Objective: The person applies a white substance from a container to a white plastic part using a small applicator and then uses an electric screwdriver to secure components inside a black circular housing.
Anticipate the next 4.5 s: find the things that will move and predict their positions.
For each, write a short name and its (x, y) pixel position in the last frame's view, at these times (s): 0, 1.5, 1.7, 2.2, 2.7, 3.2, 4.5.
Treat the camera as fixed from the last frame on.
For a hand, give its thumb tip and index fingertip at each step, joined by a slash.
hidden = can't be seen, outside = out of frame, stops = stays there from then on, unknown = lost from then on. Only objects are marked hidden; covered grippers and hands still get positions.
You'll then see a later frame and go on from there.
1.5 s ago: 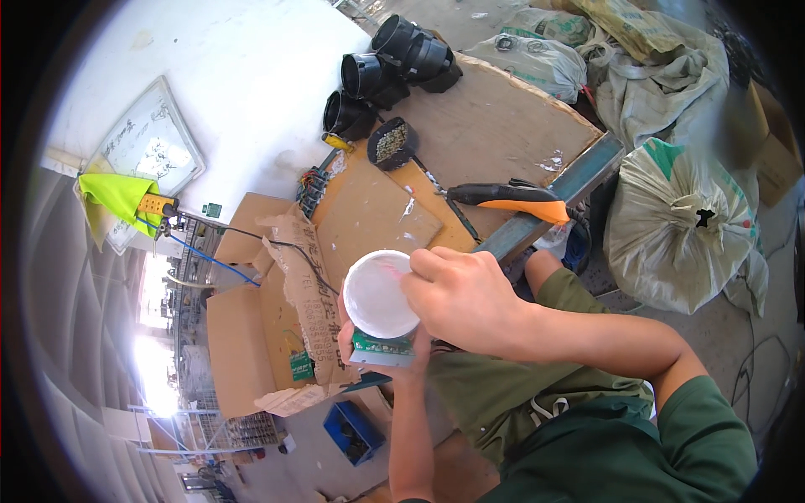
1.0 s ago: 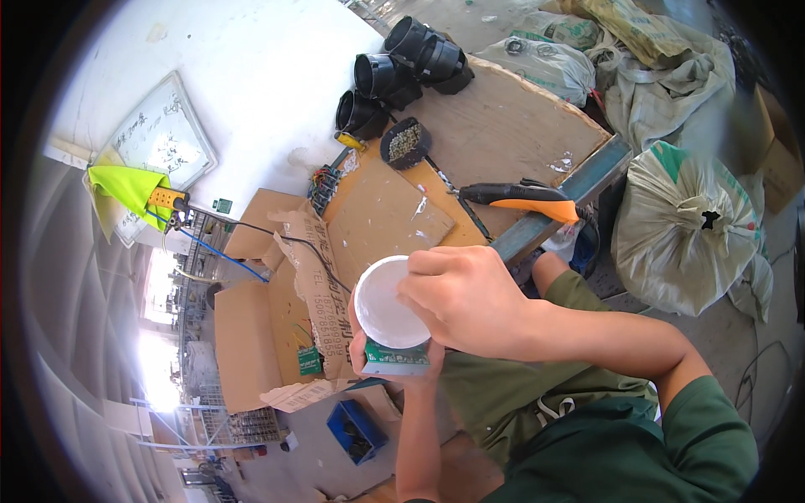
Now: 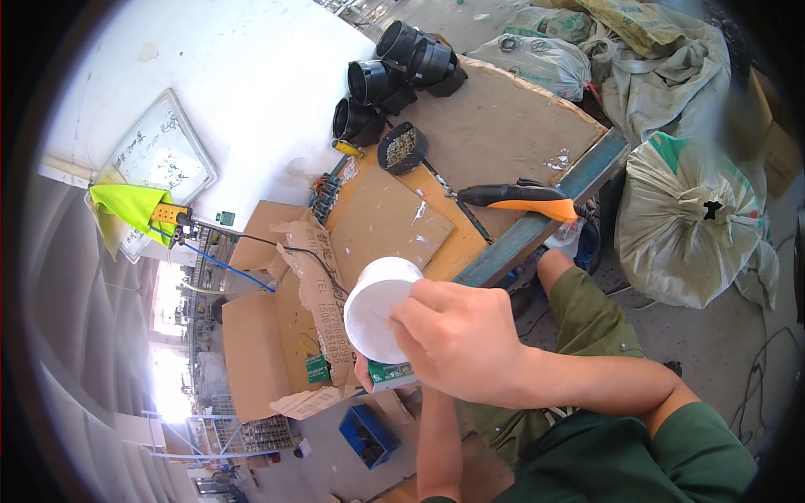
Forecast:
white plastic tub: (380, 308) (424, 274) (414, 283) (452, 245) (439, 219) stops
pink plastic spoon: hidden (437, 286) (453, 276) (485, 258) (506, 218) (481, 325) (486, 330)
green circuit board with metal bar and wires: (390, 373) (430, 342) (426, 356) (450, 302) (415, 269) (442, 329) (449, 336)
left hand: (450, 315)/(374, 340) (460, 278)/(378, 280) (446, 284)/(364, 295) (483, 265)/(420, 265) (455, 262)/(408, 249) (469, 339)/(428, 310) (475, 346)/(435, 317)
right hand: (406, 319)/(409, 321) (478, 286)/(481, 278) (465, 298)/(461, 291) (532, 237)/(528, 242) (559, 212)/(545, 209) (515, 299)/(511, 296) (521, 303)/(517, 300)

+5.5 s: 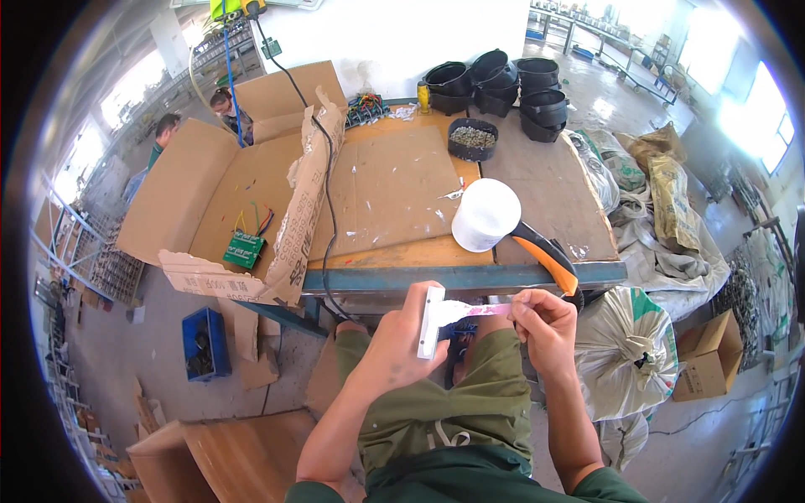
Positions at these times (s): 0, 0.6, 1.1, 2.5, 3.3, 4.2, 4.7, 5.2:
pink plastic spoon: (475, 309) (471, 317) (477, 306) (492, 274) hidden (512, 217) stops
green circuit board with metal bar and wires: (430, 322) (432, 328) (432, 332) (421, 327) (377, 332) (412, 338) (423, 357) (367, 359)
left hand: (447, 344)/(438, 291) (448, 346)/(440, 295) (447, 351)/(441, 300) (454, 361)/(450, 308) (396, 344)/(397, 315) (441, 342)/(416, 302) (442, 370)/(422, 334) (402, 370)/(380, 341)
right hand: (520, 303)/(518, 301) (514, 312)/(513, 309) (515, 305)/(513, 301) (534, 287)/(528, 283) (656, 342)/(655, 342) (599, 369)/(608, 356) (603, 356)/(608, 348) (670, 365)/(666, 364)

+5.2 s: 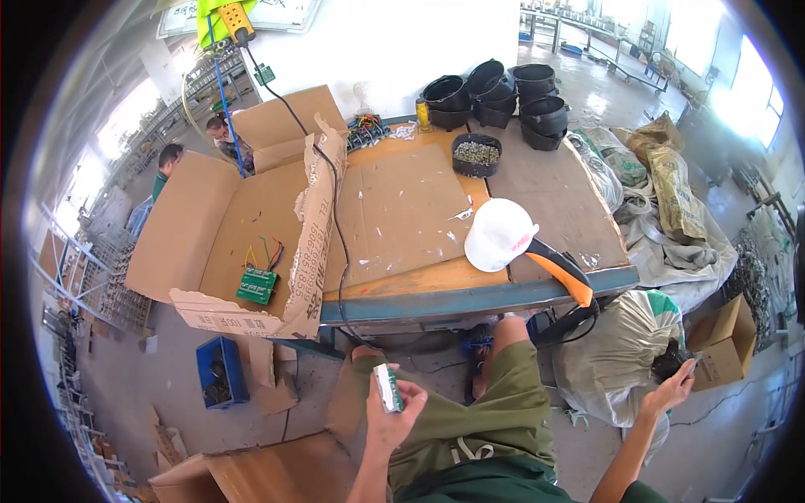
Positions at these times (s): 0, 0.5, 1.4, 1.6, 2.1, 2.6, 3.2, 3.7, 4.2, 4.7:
green circuit board with metal bar and wires: (387, 387) (387, 386) (377, 367) (384, 372) (435, 376) (434, 273) (421, 263) (423, 263) (426, 271) (428, 261)
black circular housing: (670, 365) (461, 321) (426, 274) (430, 279) (430, 279) (424, 285) (409, 267) (422, 268) stops
left hand: (423, 394)/(399, 368) (430, 395)/(400, 361) (416, 367)/(387, 333) (436, 386)/(393, 332) (458, 451)/(463, 328) (455, 322)/(392, 275) (437, 293)/(388, 261) (453, 289)/(397, 267) (458, 276)/(403, 269) (457, 278)/(406, 270)
right hand: (685, 361)/(681, 361) (472, 357)/(474, 350) (468, 298)/(451, 287) (465, 328)/(461, 312) (461, 370)/(448, 397) (487, 272)/(483, 262) (464, 276)/(452, 260) (453, 272)/(445, 258) (438, 263)/(431, 254) (461, 251)/(453, 243)

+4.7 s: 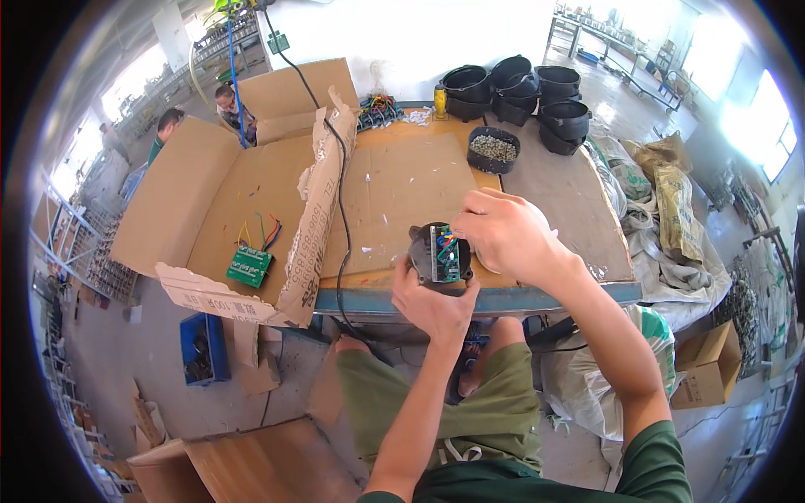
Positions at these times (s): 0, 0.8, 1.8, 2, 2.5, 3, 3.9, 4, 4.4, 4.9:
orange and black electric screwdriver: hidden hidden (557, 275) (573, 259) (575, 256) (607, 262) (700, 361) (713, 363) (733, 426) (705, 388)
left hand: (467, 274)/(416, 261) (470, 274)/(416, 263) (476, 144)/(478, 140) (485, 151)/(488, 151) (482, 148)/(485, 143) (508, 338)/(491, 312) (507, 192)/(505, 182) (493, 147)/(492, 142) (473, 147)/(475, 147) (475, 125)/(474, 125)
right hand: (479, 248)/(473, 238) (455, 247)/(450, 241) (535, 277)/(562, 261) (561, 258)/(572, 254) (560, 240)/(569, 249) (604, 259)/(610, 251) (712, 385)/(728, 348) (715, 391)/(737, 357) (732, 436)/(749, 425) (721, 394)/(724, 354)

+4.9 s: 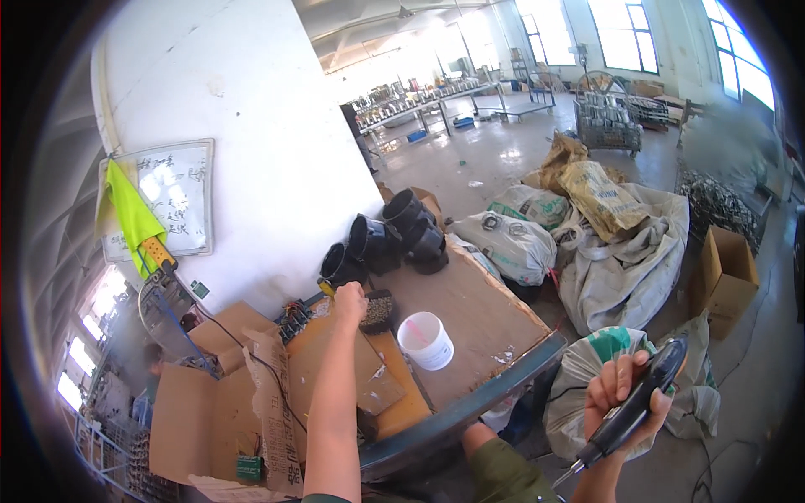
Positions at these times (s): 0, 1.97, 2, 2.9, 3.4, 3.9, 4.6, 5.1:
orange and black electric screwdriver: (635, 402) (442, 492) (442, 490) (440, 474) (441, 480) (441, 494) (459, 472) (481, 438)
small metal screw: hidden hidden hidden hidden hidden hidden (382, 480) (397, 456)
left hand: (361, 298)/(359, 299) (381, 476)/(379, 481) (381, 476)/(379, 480) (377, 473)/(373, 478) (376, 470)/(376, 476) (377, 472)/(378, 479) (372, 478)/(370, 475) (341, 463)/(330, 450)
right hand: (660, 394)/(639, 355) (440, 490)/(447, 462) (439, 488)/(446, 460) (454, 471)/(448, 450) (446, 487)/(447, 460) outside/(446, 479) (480, 461)/(474, 443) (514, 411)/(501, 403)

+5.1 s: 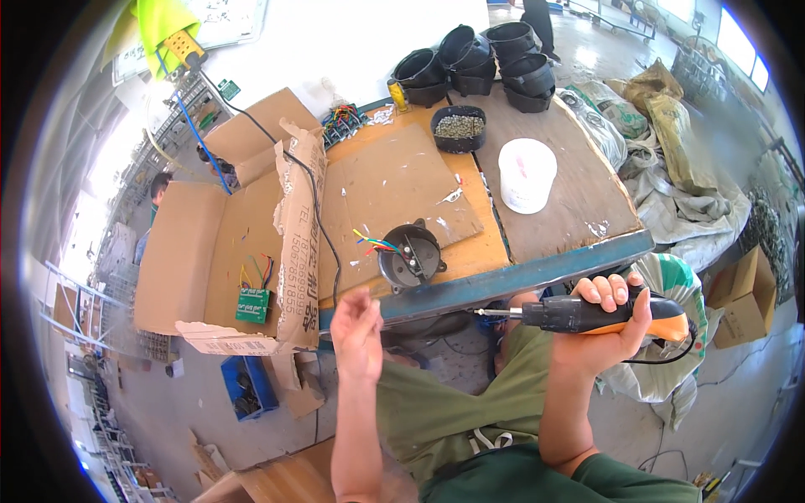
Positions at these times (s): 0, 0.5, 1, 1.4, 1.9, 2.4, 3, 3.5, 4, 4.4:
green circuit board with metal bar and wires: (409, 257) (414, 254) (422, 253) (430, 256) (434, 255) (436, 256) (433, 255) (433, 255) (429, 254) (425, 254)
black circular housing: (410, 255) (415, 251) (422, 250) (433, 253) (435, 251) (437, 251) (433, 252) (434, 251) (429, 251) (427, 252)
orange and black electric screwdriver: (599, 316) (594, 292) (565, 248) (520, 232) (506, 243) (506, 243) (511, 239) (514, 239) (506, 210) (510, 195)
small metal screw: (479, 312) (479, 300) (451, 253) hidden hidden hidden hidden hidden hidden hidden
left hand: (380, 307)/(366, 287) (443, 280)/(386, 251) (447, 301)/(385, 239) (453, 293)/(414, 238) (450, 289)/(414, 242) (451, 288)/(415, 241) (449, 285)/(413, 243) (449, 283)/(414, 244) (444, 281)/(412, 244) (443, 280)/(412, 248)
right hand: (649, 295)/(638, 280) (640, 268)/(630, 255) (599, 227)/(593, 204) (478, 224)/(501, 194) (461, 232)/(482, 206) (458, 231)/(476, 205) (446, 242)/(460, 211) (452, 236)/(466, 210) (439, 210)/(457, 188) (440, 207)/(452, 183)

